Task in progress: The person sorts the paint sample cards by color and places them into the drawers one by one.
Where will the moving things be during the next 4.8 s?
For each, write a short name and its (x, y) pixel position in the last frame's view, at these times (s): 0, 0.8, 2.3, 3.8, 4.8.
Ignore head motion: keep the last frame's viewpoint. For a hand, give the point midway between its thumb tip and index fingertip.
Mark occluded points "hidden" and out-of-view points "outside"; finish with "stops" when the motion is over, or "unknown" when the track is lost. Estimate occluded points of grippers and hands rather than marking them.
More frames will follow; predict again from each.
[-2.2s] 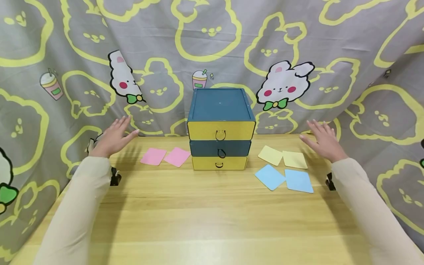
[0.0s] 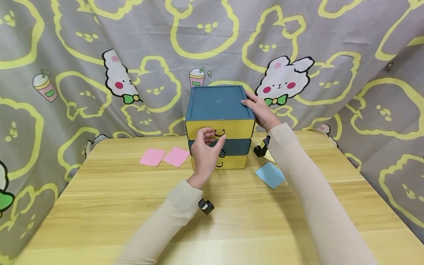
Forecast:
yellow drawer with loop handle: (220, 129) (221, 129) (224, 163) (225, 167) (225, 167)
left hand: (221, 133) (221, 134) (224, 176) (153, 159) (148, 152)

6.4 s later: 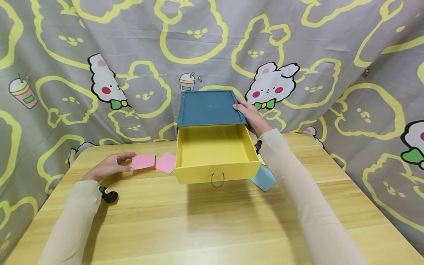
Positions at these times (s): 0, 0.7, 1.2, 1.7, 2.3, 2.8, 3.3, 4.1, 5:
pink paint sample card: (144, 161) (150, 127) (194, 130) (212, 140) (212, 156) stops
left hand: (133, 161) (138, 129) (180, 130) (199, 135) (179, 131) (159, 146) (160, 160) (161, 163) (160, 165)

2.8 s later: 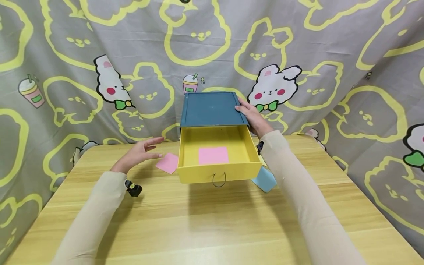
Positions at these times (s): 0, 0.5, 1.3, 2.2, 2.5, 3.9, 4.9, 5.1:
pink paint sample card: (168, 163) (168, 163) (169, 165) (169, 166) (169, 166) (155, 125) (214, 137) (213, 152)
left hand: (162, 146) (163, 160) (163, 163) (162, 165) (162, 165) (143, 126) (200, 137) (202, 138)

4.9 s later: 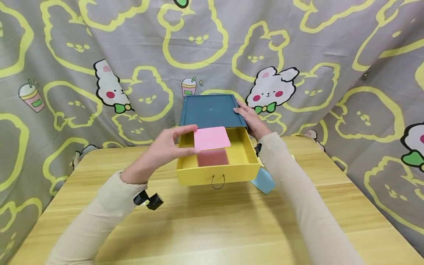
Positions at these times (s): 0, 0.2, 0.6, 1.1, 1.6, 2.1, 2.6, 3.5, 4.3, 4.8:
yellow drawer with loop handle: (218, 173) (218, 173) (218, 173) (218, 173) (218, 171) (218, 167) (217, 153) (214, 136) stops
pink paint sample card: (212, 138) (211, 153) (210, 156) (210, 156) (210, 156) (210, 156) (210, 156) hidden hidden hidden
left hand: (198, 139) (200, 140) (202, 143) (216, 194) (214, 189) (217, 184) (216, 163) (213, 143) (202, 138) (179, 111)
right hand: (235, 102) (235, 102) (234, 102) (234, 102) (235, 102) (234, 102) (234, 102) (235, 102) (238, 106) (256, 140)

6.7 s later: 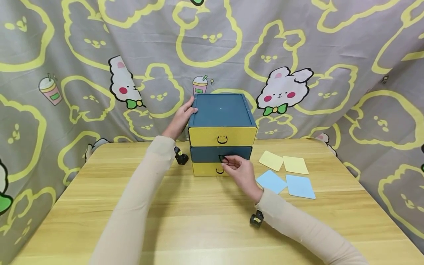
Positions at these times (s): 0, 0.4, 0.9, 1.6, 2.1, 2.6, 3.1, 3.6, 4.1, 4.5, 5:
dark blue drawer with loop handle: (221, 155) (221, 163) (223, 179) (224, 193) (224, 197) stops
right hand: (222, 163) (223, 173) (227, 191) (228, 207) (229, 211) (258, 213) (295, 191) (311, 186) stops

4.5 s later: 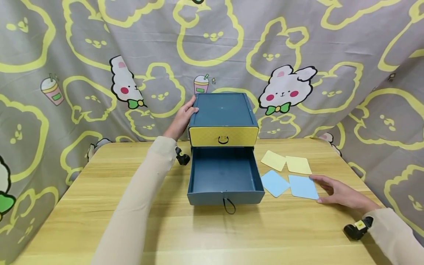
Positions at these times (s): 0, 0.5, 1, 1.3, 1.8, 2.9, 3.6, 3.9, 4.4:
light blue paint sample card: (303, 187) (304, 188) (308, 178) (302, 169) (278, 158) (237, 170) (239, 181) stops
right hand: (315, 189) (317, 187) (322, 179) (317, 170) (294, 159) (250, 163) (277, 172) (282, 178) (285, 186)

